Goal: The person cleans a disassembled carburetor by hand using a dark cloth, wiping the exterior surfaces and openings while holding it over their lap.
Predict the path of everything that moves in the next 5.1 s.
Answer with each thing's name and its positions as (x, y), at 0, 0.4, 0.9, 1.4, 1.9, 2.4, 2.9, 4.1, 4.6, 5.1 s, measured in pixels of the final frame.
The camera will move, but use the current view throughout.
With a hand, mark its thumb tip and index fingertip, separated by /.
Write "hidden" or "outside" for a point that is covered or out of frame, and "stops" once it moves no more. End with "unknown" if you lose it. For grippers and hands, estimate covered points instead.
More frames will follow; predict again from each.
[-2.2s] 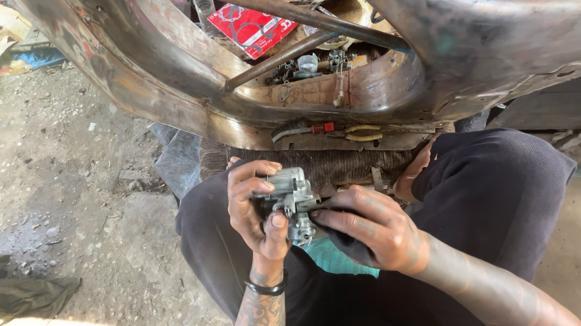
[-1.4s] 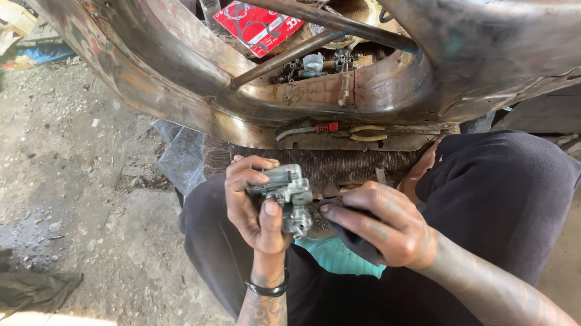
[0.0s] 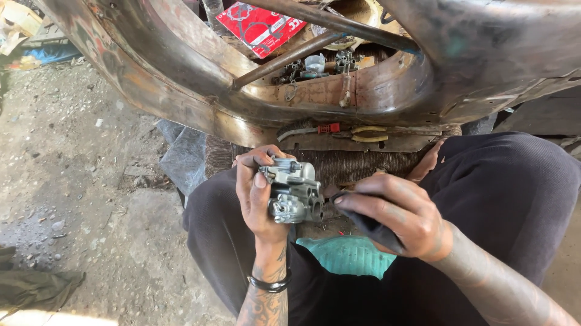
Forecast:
silver metal carburetor: (294, 190) (298, 190) (290, 186) (297, 179) (292, 177) (296, 176) (287, 179) (292, 179) (301, 193) (309, 206)
dark cloth: (370, 227) (327, 217) (353, 240) (352, 243) (336, 227) (336, 224) (331, 214) (346, 228) (352, 233) (372, 208)
left hand: (258, 177)/(271, 166) (268, 173)/(279, 167) (250, 169)/(263, 162) (265, 164)/(274, 162) (251, 163)/(266, 163) (251, 160)/(262, 162) (256, 161)/(255, 151) (255, 166)/(270, 159) (269, 165)/(291, 163) (280, 171)/(302, 169)
right hand: (354, 211)/(341, 204) (326, 229)/(316, 220) (342, 232)/(330, 219) (342, 232)/(334, 223) (326, 224)/(321, 218) (321, 219)/(317, 214) (323, 233)/(317, 228) (332, 225)/(323, 214) (339, 228)/(330, 219) (353, 194)/(344, 186)

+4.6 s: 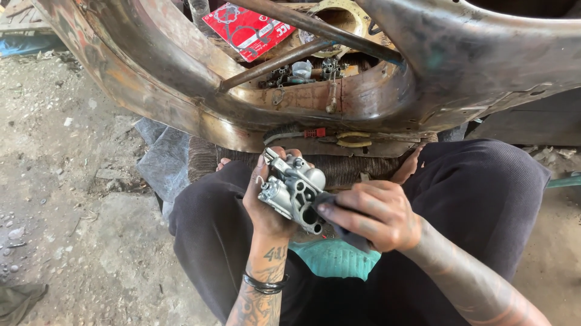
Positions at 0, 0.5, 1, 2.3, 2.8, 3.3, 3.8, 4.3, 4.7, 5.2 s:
silver metal carburetor: (292, 190) (302, 202) (302, 213) (312, 221) (319, 218) (323, 220) (335, 245) (329, 245) (315, 247) (310, 243)
dark cloth: (345, 226) (363, 203) (370, 201) (383, 218) (369, 214) (372, 211) (392, 220) (384, 213) (396, 230) (396, 238)
left hand: (262, 163)/(283, 161) (274, 168)/(294, 166) (282, 174)/(305, 174) (294, 194)/(326, 170) (318, 206)/(327, 161) (319, 223)/(325, 188) (321, 268)/(325, 219) (298, 268)/(313, 223) (270, 257)/(302, 220) (267, 246)/(297, 212)
right hand: (333, 222)/(323, 214) (346, 189)/(336, 182) (356, 189)/(341, 184) (366, 210)/(348, 202) (348, 195)/(337, 191) (351, 207)/(337, 191) (362, 218)/(349, 206) (365, 209)/(344, 196) (369, 227)/(351, 213) (370, 227)/(351, 214)

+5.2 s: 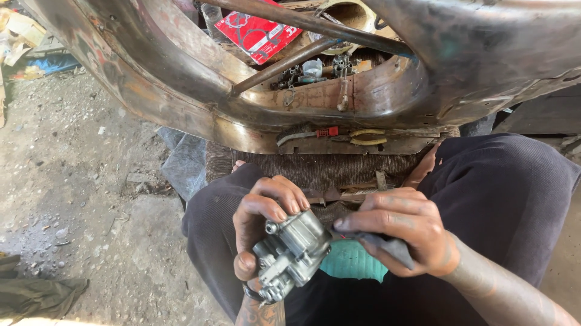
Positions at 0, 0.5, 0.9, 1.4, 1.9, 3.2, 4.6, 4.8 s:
silver metal carburetor: (292, 254) (295, 252) (289, 237) (279, 229) (286, 235) (271, 239) (253, 199) (264, 193)
dark cloth: (386, 246) (387, 249) (371, 265) (353, 252) (349, 262) (349, 259) (315, 241) (322, 234)
left hand: (247, 258)/(282, 221) (254, 253)/(292, 220) (242, 221)/(278, 200) (231, 220)/(262, 193) (253, 249)/(274, 208) (220, 237)/(251, 206) (215, 207)/(229, 174) (228, 193)/(237, 172)
right hand: (359, 235)/(340, 222) (363, 235)/(341, 225) (353, 257)/(333, 237) (333, 237)/(323, 223) (334, 252)/(319, 232) (332, 248)/(319, 230) (318, 233)/(297, 216) (313, 220)/(302, 208)

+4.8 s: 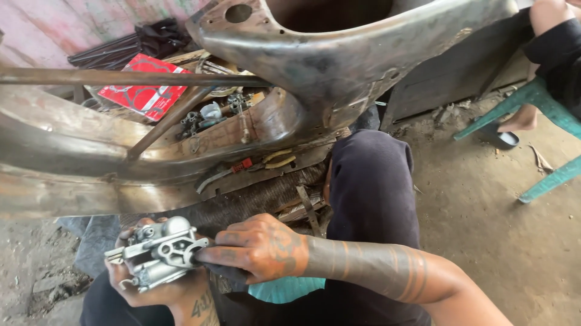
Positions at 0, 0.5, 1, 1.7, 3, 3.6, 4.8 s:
silver metal carburetor: (163, 253) (168, 251) (159, 256) (150, 260) (158, 258) (182, 250) (178, 267)
dark cloth: (227, 271) (224, 256) (221, 262) (232, 255) (219, 254) (220, 256) (244, 257)
left hand: (117, 269)/(126, 242) (125, 262)/(138, 244) (109, 274)/(119, 247) (97, 283)/(105, 260) (120, 272)/(135, 244) (133, 254)/(150, 233) (112, 286)/(142, 243)
right hand: (214, 261)/(200, 254) (221, 261)/(208, 252) (209, 265)/(193, 251) (209, 255)/(205, 250) (207, 271)/(200, 249) (215, 252)/(200, 249) (226, 240)/(223, 236)

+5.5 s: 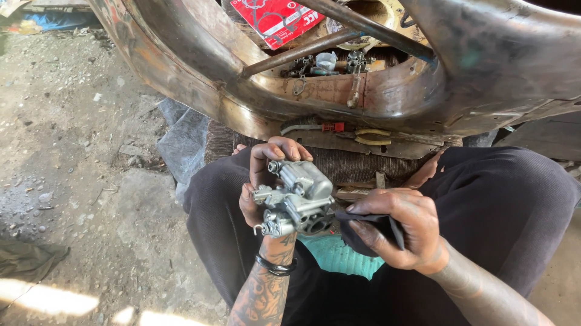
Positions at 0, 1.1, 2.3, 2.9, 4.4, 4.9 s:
silver metal carburetor: (297, 199) (303, 203) (312, 261) (279, 230) (276, 225) (273, 215)
dark cloth: (367, 232) (358, 247) (450, 185) (434, 185) (425, 184) (423, 183)
left hand: (248, 186)/(279, 162) (261, 197)/(289, 169) (251, 246)/(305, 219) (223, 211)/(269, 188) (217, 204)/(272, 186) (218, 190)/(267, 175)
right hand: (357, 223)/(357, 210) (333, 240)/(326, 229) (463, 172)/(470, 156) (441, 160)/(452, 151) (419, 174)/(425, 161) (421, 173)/(425, 156)

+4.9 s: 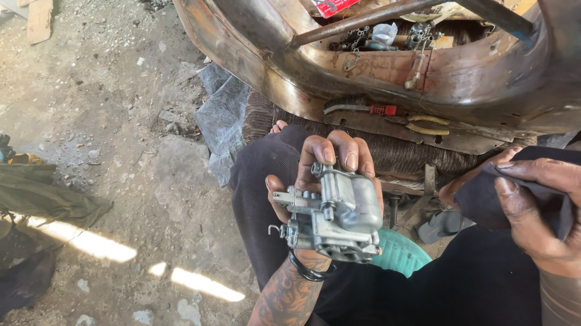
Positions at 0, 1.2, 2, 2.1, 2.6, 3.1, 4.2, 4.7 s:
silver metal carburetor: (332, 216) (305, 177) (345, 171) (365, 172) (364, 167) (376, 178) (353, 199) (359, 210)
dark cloth: (504, 195) (544, 185) (467, 181) (446, 181) (428, 218) (424, 219) (440, 197) (423, 221)
left hand: (273, 180)/(329, 170) (248, 161)/(287, 136) (305, 151)/(333, 134) (324, 147)/(355, 131) (337, 158)/(352, 133) (376, 187)/(368, 148) (295, 174)/(344, 156) (305, 173)/(362, 171)
right hand: (503, 182)/(512, 163) (566, 159)/(580, 149) (469, 171)/(473, 159) (449, 173)/(448, 167) (410, 202)/(398, 189) (398, 215)/(410, 189) (444, 194)/(423, 181) (428, 233)/(411, 213)

